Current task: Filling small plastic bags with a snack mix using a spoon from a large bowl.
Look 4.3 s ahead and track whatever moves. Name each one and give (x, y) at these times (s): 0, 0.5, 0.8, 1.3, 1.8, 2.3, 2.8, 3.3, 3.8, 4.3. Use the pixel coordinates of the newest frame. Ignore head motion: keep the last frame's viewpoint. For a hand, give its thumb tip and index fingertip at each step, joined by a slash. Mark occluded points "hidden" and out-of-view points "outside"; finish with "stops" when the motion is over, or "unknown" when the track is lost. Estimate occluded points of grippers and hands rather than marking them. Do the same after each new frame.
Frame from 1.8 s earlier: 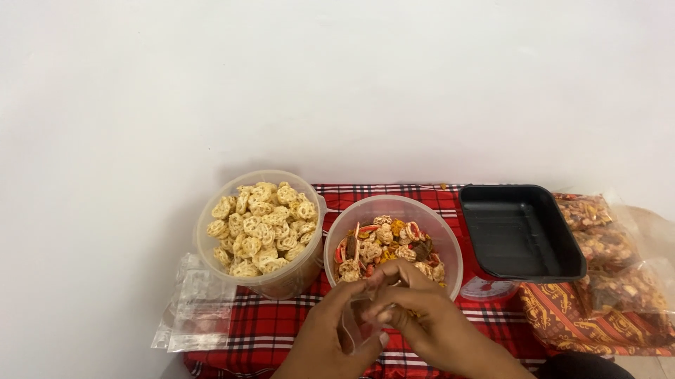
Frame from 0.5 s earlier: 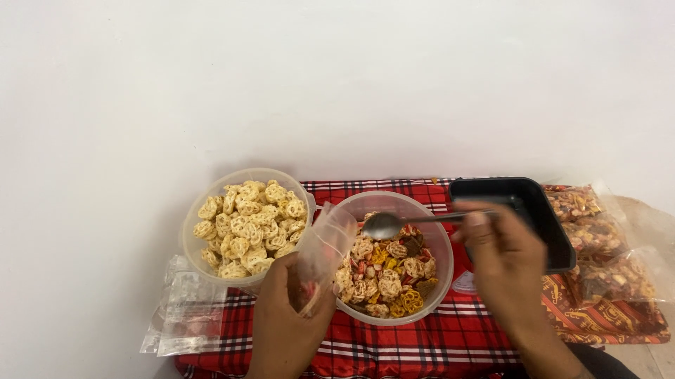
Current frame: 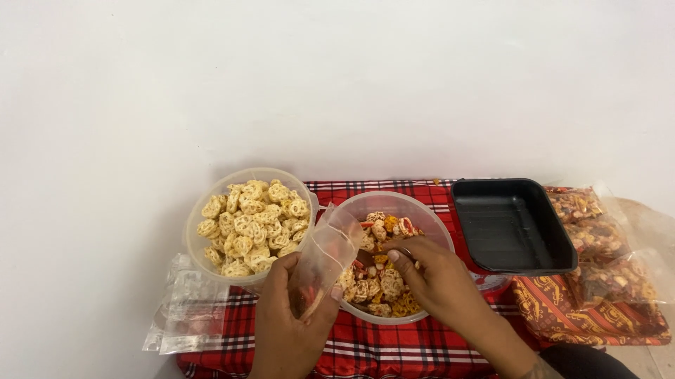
small clear zip bag: (324, 263) (323, 266) (326, 269) (339, 268) (353, 275) (341, 270) (326, 277) (331, 282) (339, 285) (349, 287)
metal spoon: (388, 254) (387, 252) (398, 246) (443, 216) (376, 276) (434, 220) (394, 244) (402, 249) (440, 228) (379, 272)
left hand: (335, 295)/(307, 261) (340, 298)/(309, 268) (346, 297)/(311, 263) (344, 304)/(314, 253) (354, 310)/(335, 263) (339, 307)/(319, 263) (348, 298)/(311, 265) (351, 304)/(315, 268) (355, 313)/(324, 274) (360, 319)/(334, 275)
right hand: (395, 256)/(388, 248) (395, 253)/(394, 246) (410, 240)/(407, 240) (478, 207)/(462, 206) (412, 262)/(402, 269) (485, 217)/(463, 209) (407, 243)/(403, 238) (419, 238)/(416, 237) (481, 214)/(467, 213) (417, 270)/(413, 249)

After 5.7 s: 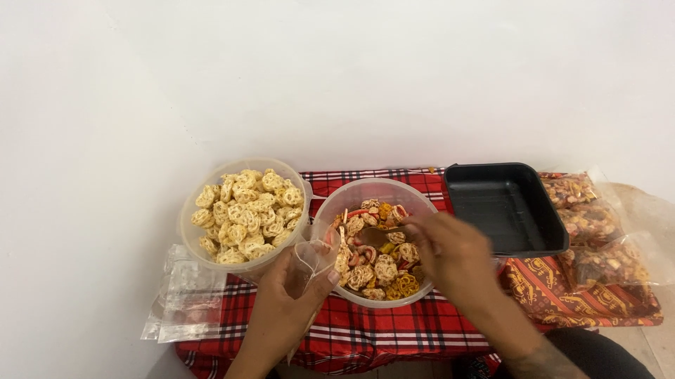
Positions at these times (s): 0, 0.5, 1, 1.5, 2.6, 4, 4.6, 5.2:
small clear zip bag: (311, 272) (316, 268) (322, 271) (341, 280) (343, 269) (318, 260) (325, 249) (344, 255)
metal spoon: (392, 234) (383, 237) (402, 224) (377, 280) (385, 238) (393, 231) (422, 225) (359, 253)
left hand: (333, 279)/(328, 256) (337, 288)/(327, 260) (345, 288)/(312, 260) (361, 309)/(333, 264) (340, 284)/(368, 268) (339, 255)/(337, 237) (348, 260)/(335, 242) (368, 276)/(346, 233)
right hand: (417, 230)/(408, 218) (401, 230)/(396, 228) (436, 213)/(426, 213) (410, 263)/(393, 263) (409, 239)/(398, 235) (412, 228)/(412, 218) (457, 208)/(451, 198) (384, 246)/(373, 240)

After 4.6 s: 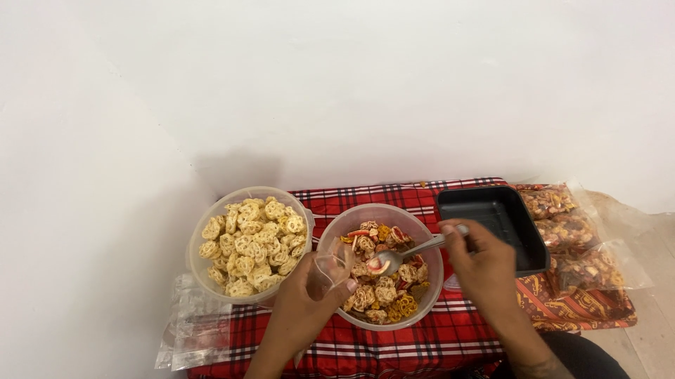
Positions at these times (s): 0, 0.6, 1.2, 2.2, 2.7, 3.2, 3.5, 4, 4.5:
small clear zip bag: (328, 276) (346, 283) (346, 322) (339, 317) (325, 326) (322, 325) (313, 288) (331, 279) (339, 281)
metal spoon: (417, 249) (361, 285) (382, 286) (399, 262) (397, 251) (388, 261) (388, 246) (401, 246) (411, 241)
left hand: (350, 287)/(336, 268) (369, 302)/(346, 260) (358, 320)/(374, 306) (357, 315)/(366, 292) (341, 298)/(344, 282) (341, 302)/(335, 281) (340, 298)/(320, 272) (348, 299)/(319, 263) (352, 306)/(326, 266)
right hand: (448, 234)/(442, 224) (384, 277)/(374, 274) (408, 276)/(400, 280) (454, 238)/(439, 245) (412, 253)/(406, 245) (398, 256)/(398, 253) (410, 241)/(406, 240) (423, 234)/(418, 246) (444, 224)/(429, 235)

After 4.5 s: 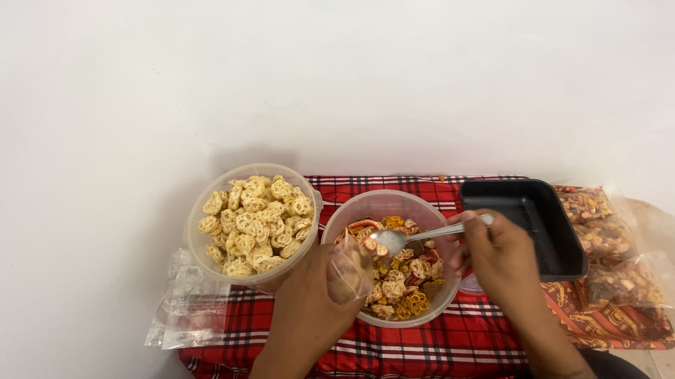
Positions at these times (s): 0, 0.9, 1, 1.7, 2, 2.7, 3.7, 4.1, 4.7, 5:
small clear zip bag: (349, 272) (369, 288) (375, 289) (386, 253) (377, 254) (373, 273) (340, 266) (392, 264) (568, 214) (531, 219)
metal spoon: (430, 234) (376, 285) (380, 283) (425, 243) (426, 244) (392, 275) (408, 275) (442, 273) (410, 265) (410, 265)
left hand: (361, 299)/(336, 254) (365, 309)/(360, 255) (387, 312)/(363, 250) (358, 303)/(343, 247) (359, 303)/(344, 250) (367, 303)/(347, 257) (361, 303)/(338, 257) (427, 325)/(401, 272) (597, 271)/(562, 217) (600, 299)/(541, 214)
right hand: (469, 217)/(451, 228) (397, 285)/(386, 282) (401, 280)/(392, 278) (474, 248)/(464, 252) (480, 251)/(466, 251) (426, 278)/(413, 279) (456, 288)/(453, 273) (505, 322)/(494, 311) (631, 265)/(624, 228) outside

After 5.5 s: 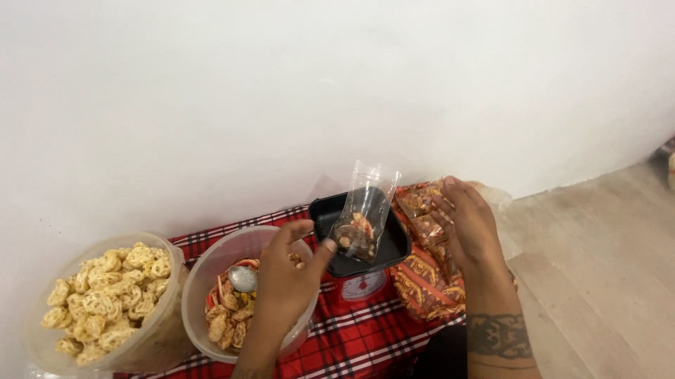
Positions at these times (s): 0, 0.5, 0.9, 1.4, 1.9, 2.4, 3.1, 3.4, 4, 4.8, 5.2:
small clear zip bag: (364, 214) (364, 214) (364, 214) (357, 210) (264, 248) (152, 298) (147, 346) (199, 323) (217, 325) (221, 321) (235, 327)
metal spoon: (251, 284) (251, 284) (251, 284) (251, 284) (251, 284) (255, 303) (246, 281) (252, 278) (251, 282) (287, 245) (281, 257)
left hand: (333, 250)/(312, 223) (312, 207)/(332, 205) (355, 218)/(337, 202) (357, 222)/(338, 198) (309, 259)/(251, 209) (179, 296)/(155, 275) (166, 356)/(127, 321) (201, 337)/(169, 306) (221, 343)/(183, 313) (228, 340)/(186, 308) (240, 344)/(203, 307)
right hand: (448, 189)/(444, 182) (426, 196)/(427, 186) (402, 203)/(402, 199) (373, 216)/(367, 205) (299, 283)/(274, 261) (276, 324)/(267, 310) (279, 291)/(276, 291) (241, 281)/(233, 266) (250, 279)/(252, 273) (293, 224)/(290, 231) (293, 235)/(285, 241)

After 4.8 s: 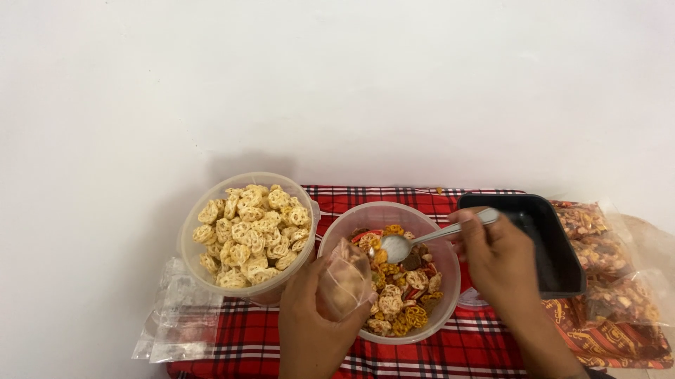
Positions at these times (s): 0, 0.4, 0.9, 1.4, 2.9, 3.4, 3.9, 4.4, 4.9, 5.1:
small clear zip bag: (344, 282) (355, 293) (356, 291) (358, 295) (320, 290) (323, 292) (324, 293) (341, 293) stops
metal spoon: (438, 234) (442, 248) (399, 281) (391, 293) (402, 260) (406, 257) (411, 253) (454, 237) (377, 309) (421, 251)
left hand: (367, 308)/(330, 262) (373, 314)/(345, 267) (375, 316)/(348, 267) (378, 312)/(351, 268) (349, 296)/(317, 264) (354, 295)/(319, 267) (353, 298)/(318, 266) (358, 319)/(327, 267) (364, 319)/(336, 270) (360, 309)/(327, 270)
right hand: (465, 218)/(453, 223) (480, 232)/(461, 234) (423, 287)/(403, 283) (407, 296)/(393, 290) (417, 261)/(413, 253) (422, 257)/(415, 254) (431, 245)/(423, 248) (493, 220)/(476, 222) (388, 315)/(369, 307) (460, 253)/(444, 241)

